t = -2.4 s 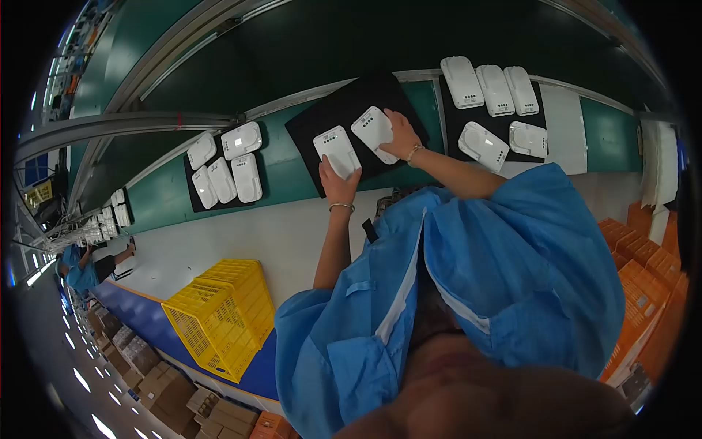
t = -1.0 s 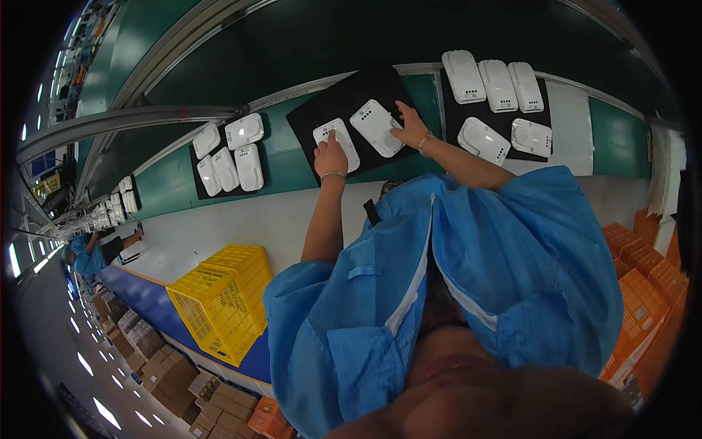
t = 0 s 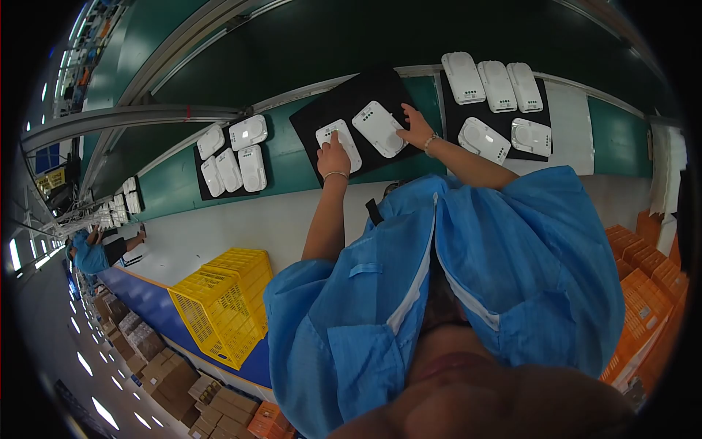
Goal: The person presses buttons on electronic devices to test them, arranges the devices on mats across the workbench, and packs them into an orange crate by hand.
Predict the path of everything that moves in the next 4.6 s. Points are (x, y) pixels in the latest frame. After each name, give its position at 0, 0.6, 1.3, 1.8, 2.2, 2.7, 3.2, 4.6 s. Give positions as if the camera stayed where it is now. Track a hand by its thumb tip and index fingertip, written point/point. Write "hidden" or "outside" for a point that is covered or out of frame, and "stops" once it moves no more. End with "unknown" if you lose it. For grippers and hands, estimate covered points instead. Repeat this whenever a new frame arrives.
white handheld device: (380, 130) (380, 130) (377, 125) (410, 124) (424, 168) (415, 255) (407, 311) (409, 325)
left hand: (338, 147)/(334, 134) (352, 145)/(321, 134) (340, 152)/(317, 138) (384, 160)/(379, 153) (421, 198)/(418, 194) (437, 259)/(416, 262) (419, 298)/(402, 302) (419, 329)/(401, 322)
right hand: (397, 133)/(402, 104) (397, 133)/(403, 104) (384, 153)/(382, 111) (441, 109)/(408, 116) (446, 186)/(418, 156) (440, 261)/(416, 244) (437, 307)/(413, 312) (419, 314)/(412, 321)

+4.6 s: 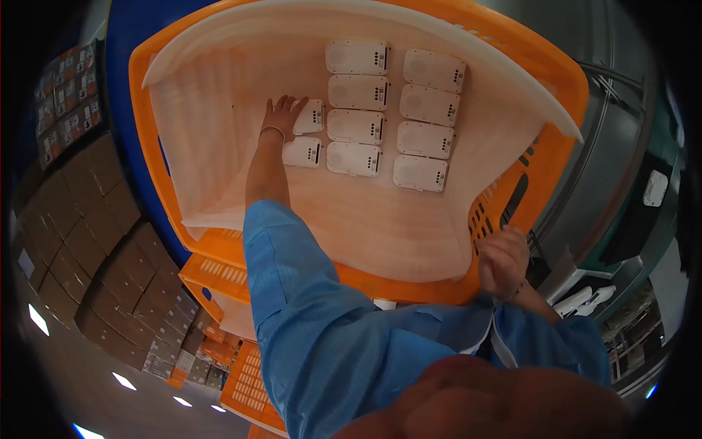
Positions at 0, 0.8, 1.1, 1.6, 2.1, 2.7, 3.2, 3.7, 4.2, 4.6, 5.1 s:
white handheld device: (571, 302) (571, 302) (571, 302) (571, 302) (568, 304) (596, 320) (605, 305) (627, 255) (615, 283) (602, 316) hidden
white handheld device: (549, 330) (549, 330) (549, 330) (549, 330) (548, 330) (549, 364) (573, 336) (641, 231) (641, 220) stops
left hand: (288, 135)/(303, 98) (338, 102)/(355, 71) (508, 74)/(527, 24) (617, 280)/(629, 273) (569, 306)/(566, 323) (614, 330)/(594, 332) (623, 316)/(605, 315) (650, 270)/(638, 250) (637, 287)/(620, 289) (619, 326)/(602, 323) unknown
right hand: (485, 251)/(484, 247) (490, 261)/(492, 258) (541, 298)/(541, 289) (571, 336)/(577, 329) (536, 335)/(558, 333) (546, 379)/(561, 363) (579, 355)/(579, 331) (637, 254)/(647, 238) (601, 298)/(612, 294) (559, 336)/(561, 346) (563, 328)/(567, 338)

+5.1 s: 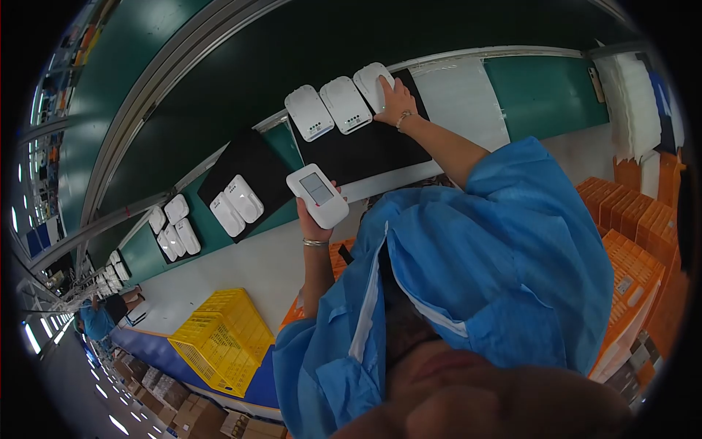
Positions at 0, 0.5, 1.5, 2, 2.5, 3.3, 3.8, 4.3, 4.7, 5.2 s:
white handheld device: (376, 87) (360, 102) (318, 148) (271, 184) (260, 177) stops
white handheld device: (346, 104) (346, 104) (346, 104) (346, 104) (346, 104) (346, 104) (346, 104) (339, 99) (384, 87) (393, 92)
white handheld device: (309, 113) (309, 113) (309, 113) (309, 113) (309, 113) (309, 113) (309, 113) (307, 108) (310, 106) (282, 130)

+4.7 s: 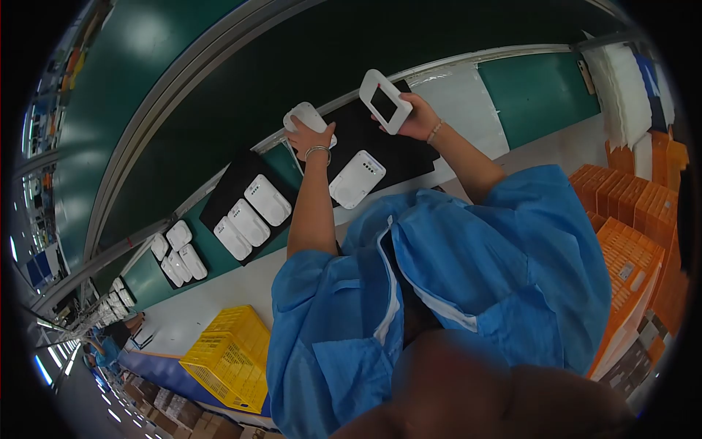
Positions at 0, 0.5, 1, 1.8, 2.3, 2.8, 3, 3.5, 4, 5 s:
white handheld device: (385, 102) (396, 107) (381, 107) (314, 158) (226, 191) stops
white handheld device: (309, 124) (286, 153) (291, 156) (313, 161) stops
left hand: (334, 125)/(291, 115) (263, 161)/(286, 133) (276, 164)/(287, 141) (286, 173)/(280, 164) (260, 266)/(258, 263) (238, 279)/(233, 279) (218, 272)/(205, 277) (197, 265)/(177, 264) (159, 256)/(153, 258) (155, 242)/(156, 239)
right hand: (403, 95)/(378, 93) (423, 101)/(389, 95) (403, 103)/(374, 98) (343, 175)/(303, 141) (245, 192)/(213, 195) (236, 196)/(209, 196) (217, 216)/(199, 209) (179, 235)/(187, 219) (174, 233)/(185, 220) (172, 235)/(183, 223)

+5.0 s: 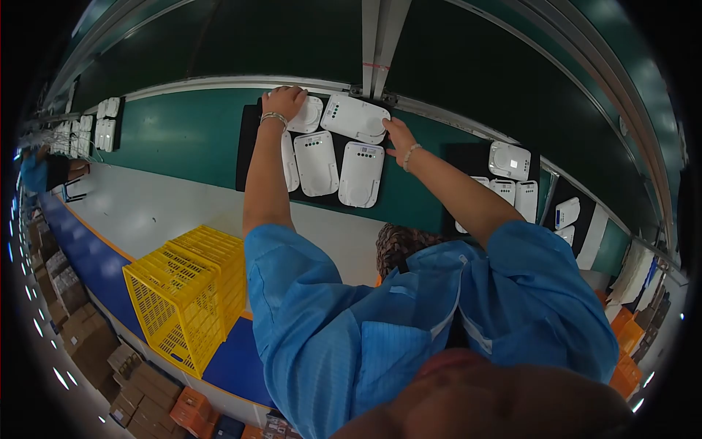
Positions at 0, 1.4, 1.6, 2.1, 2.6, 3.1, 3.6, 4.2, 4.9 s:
white handheld device: (286, 162) (286, 162) (286, 162) (286, 162) (286, 162) (268, 168) (270, 169) (234, 184) (262, 169)
white handheld device: (355, 119) (355, 119) (355, 119) (346, 134) stops
white handheld device: (316, 164) (316, 164) (316, 164) (309, 173) stops
left hand: (304, 93)/(299, 90) (251, 175)/(234, 178) (316, 174)/(288, 161) (325, 184)/(307, 164) (324, 193)/(297, 198) (282, 164)/(253, 152) (290, 172)/(263, 144) (275, 177)/(250, 143) (304, 193)/(281, 162)
right hand: (382, 119)/(390, 119) (370, 135)/(381, 119) (366, 142)/(383, 123) (366, 158)/(362, 122) (366, 156)/(356, 122) (378, 159)/(375, 126) (406, 171)/(406, 140) (414, 178)/(414, 153) (350, 179)/(334, 175)

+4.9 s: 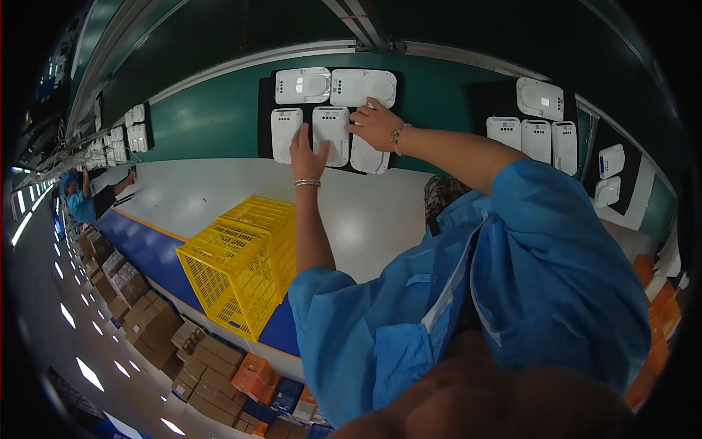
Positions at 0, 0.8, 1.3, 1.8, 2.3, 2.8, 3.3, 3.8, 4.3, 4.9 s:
left hand: (329, 151)/(301, 125) (341, 149)/(317, 126) (340, 151)/(315, 131) (371, 160)/(350, 139) (391, 164)/(366, 139) (388, 167)/(365, 140) (392, 165)/(366, 139) (389, 165)/(364, 140) (389, 165)/(366, 139) (378, 144)/(360, 125)
right hand: (370, 132)/(353, 130) (369, 133)/(351, 129) (368, 135)/(352, 128) (411, 138)/(397, 132) (416, 144)/(396, 139) (412, 147)/(394, 139) (429, 141)/(414, 130) (415, 149)/(399, 140) (413, 146)/(397, 136) (412, 115)/(403, 96)

